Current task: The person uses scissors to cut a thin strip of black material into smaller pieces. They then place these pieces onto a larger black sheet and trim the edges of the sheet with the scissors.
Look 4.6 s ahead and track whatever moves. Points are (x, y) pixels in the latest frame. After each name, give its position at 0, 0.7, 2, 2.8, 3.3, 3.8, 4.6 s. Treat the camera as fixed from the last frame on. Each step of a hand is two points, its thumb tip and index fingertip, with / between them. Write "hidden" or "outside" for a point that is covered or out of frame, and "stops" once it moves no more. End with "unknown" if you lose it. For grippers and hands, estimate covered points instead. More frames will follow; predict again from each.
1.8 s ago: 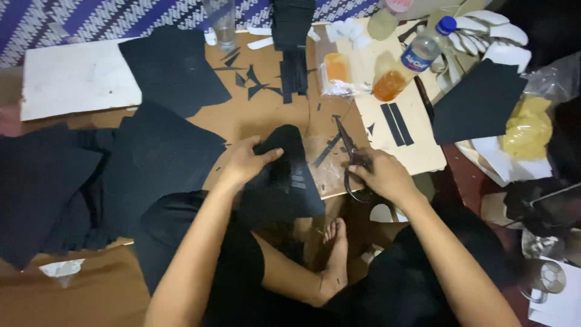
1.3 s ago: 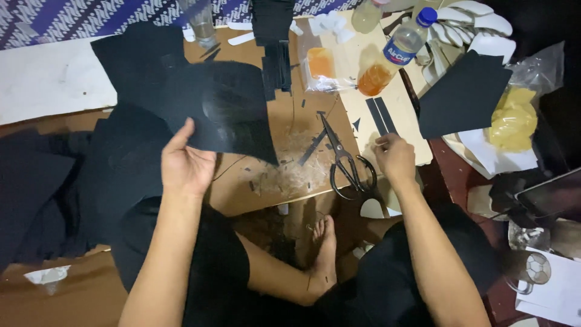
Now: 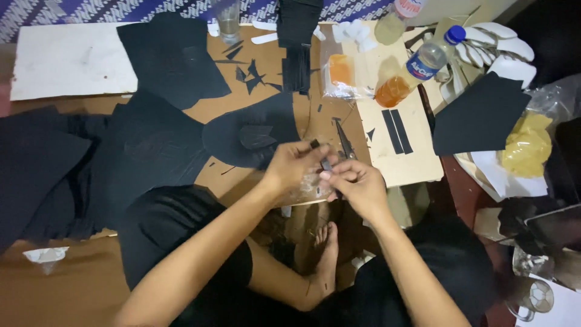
large black scissors: (348, 151) (350, 164) (336, 217) (325, 214) stops
thin black strip: (325, 163) (304, 153) (313, 136) (321, 143) stops
left hand: (333, 146)/(332, 151) (308, 133)/(303, 141) (314, 153)/(317, 131) (317, 165)/(328, 141) (317, 163)/(324, 138) stops
right hand: (323, 176)/(329, 174) (348, 198)/(368, 177) (334, 227)/(318, 227) (319, 228)/(315, 233) (319, 233)/(312, 231) (322, 233)/(312, 232) (316, 233)/(311, 235)

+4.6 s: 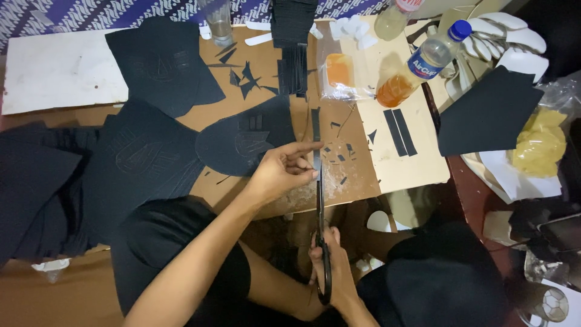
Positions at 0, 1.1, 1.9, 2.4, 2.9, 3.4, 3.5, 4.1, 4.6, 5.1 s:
right hand: (315, 247)/(310, 245) (316, 241)/(312, 248) (318, 244)/(309, 240) (315, 246)/(311, 247) (319, 247)/(313, 250) (317, 237)/(315, 251) (317, 240)/(318, 253) (315, 244)/(312, 244) (317, 245)/(314, 253) (315, 241)/(317, 255)

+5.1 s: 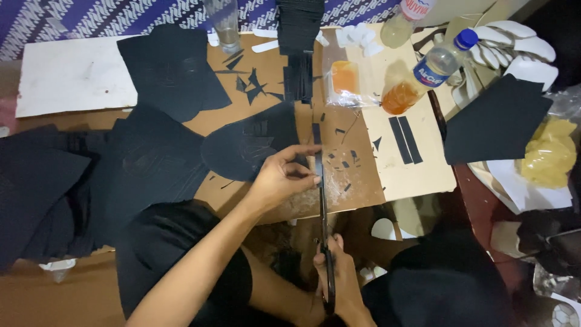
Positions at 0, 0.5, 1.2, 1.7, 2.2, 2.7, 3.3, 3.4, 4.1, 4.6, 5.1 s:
thin black strip: (319, 163) (317, 163) (318, 164) (318, 165) (317, 166) (317, 167) (316, 168) (316, 169) (316, 173) (319, 176) (316, 178)
right hand: (317, 249)/(320, 263) (316, 246)/(314, 258) (316, 249)/(323, 264) (318, 254)/(318, 263) (315, 249)/(322, 268) (316, 248)/(318, 263) (314, 252)/(317, 264) (313, 250)/(318, 244) (313, 249)/(320, 266) (316, 251)/(314, 259) (313, 249)/(319, 265)

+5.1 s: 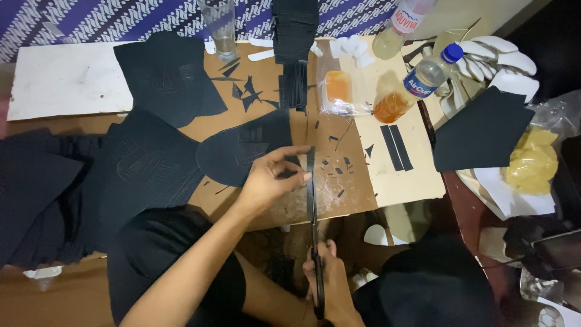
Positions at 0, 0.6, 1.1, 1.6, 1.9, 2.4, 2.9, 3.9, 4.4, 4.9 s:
thin black strip: (310, 183) (313, 185) (312, 187) (315, 190) (313, 190) (313, 192) (313, 192) (314, 195) stops
left hand: (310, 176)/(310, 150) (312, 180)/(312, 154) (311, 180)/(311, 158) (313, 181)/(314, 159) (312, 181)/(313, 159) (313, 182)/(313, 160) (311, 178)/(311, 163) (313, 182)/(314, 164) stops
right hand: (307, 253)/(313, 269) (307, 252)/(310, 266) (308, 255)/(309, 265) (309, 251)/(310, 268) (309, 251)/(314, 267) (311, 251)/(309, 267) (307, 249)/(307, 263) (307, 248)/(307, 262) (306, 246)/(306, 256) (307, 249)/(310, 261)

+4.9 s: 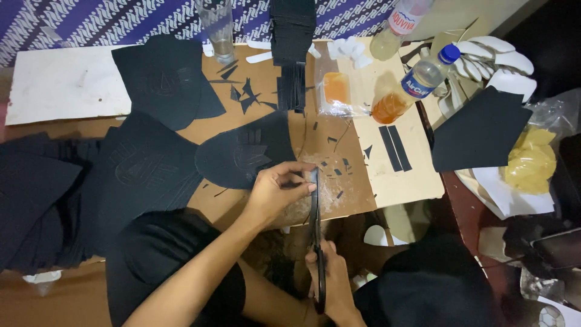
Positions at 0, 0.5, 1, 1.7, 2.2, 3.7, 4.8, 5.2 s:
large black scissors: (318, 242) (330, 247) (361, 194) (360, 193) (365, 243) (390, 186) (331, 243) (332, 243)
thin black strip: (313, 200) (328, 209) (298, 196) (294, 181) (312, 220) (305, 179) (302, 193) (303, 194)
left hand: (314, 188)/(315, 169) (330, 194)/(333, 176) (301, 173)/(302, 158) (288, 166)/(297, 161) (348, 197)/(344, 210) (304, 181)/(308, 185) (316, 180)/(317, 190) (318, 179)/(320, 189)
right hand: (307, 251)/(310, 263) (322, 258)/(320, 265) (356, 210)/(372, 206) (362, 214)/(375, 207) (383, 259)/(350, 271) (368, 193)/(374, 197) (331, 250)/(334, 265) (332, 255)/(333, 264)

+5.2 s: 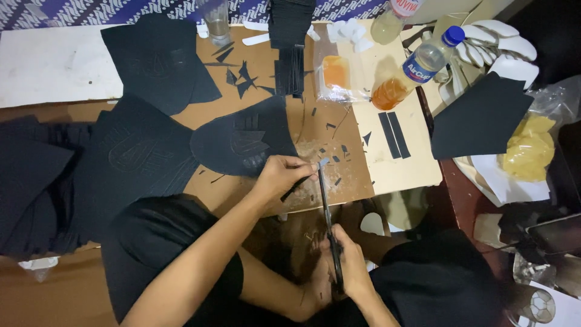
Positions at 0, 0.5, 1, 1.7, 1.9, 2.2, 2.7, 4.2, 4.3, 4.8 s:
large black scissors: (330, 229) (335, 230) (362, 202) (351, 203) (329, 233) (324, 230) (323, 229) (364, 185) (347, 204) (324, 224)
thin black strip: (301, 180) (300, 186) (303, 179) (307, 169) (303, 162) (309, 166) (311, 168) (314, 174) (309, 164) (318, 162)
left hand: (316, 165)/(318, 176) (323, 169)/(322, 180) (303, 194)/(316, 197) (303, 169)/(303, 179) (302, 160)/(298, 178) (307, 166)/(305, 176) (312, 166)/(308, 177) (310, 175)/(310, 176) (306, 165)/(310, 168) (310, 165)/(315, 165)
right hand: (330, 241)/(330, 250) (326, 241)/(331, 251) (344, 206)/(347, 212) (342, 210)/(338, 220) (325, 246)/(319, 248) (316, 238)/(325, 251) (316, 237)/(323, 251) (352, 196)/(356, 204) (335, 215)/(333, 218) (319, 234)/(317, 243)

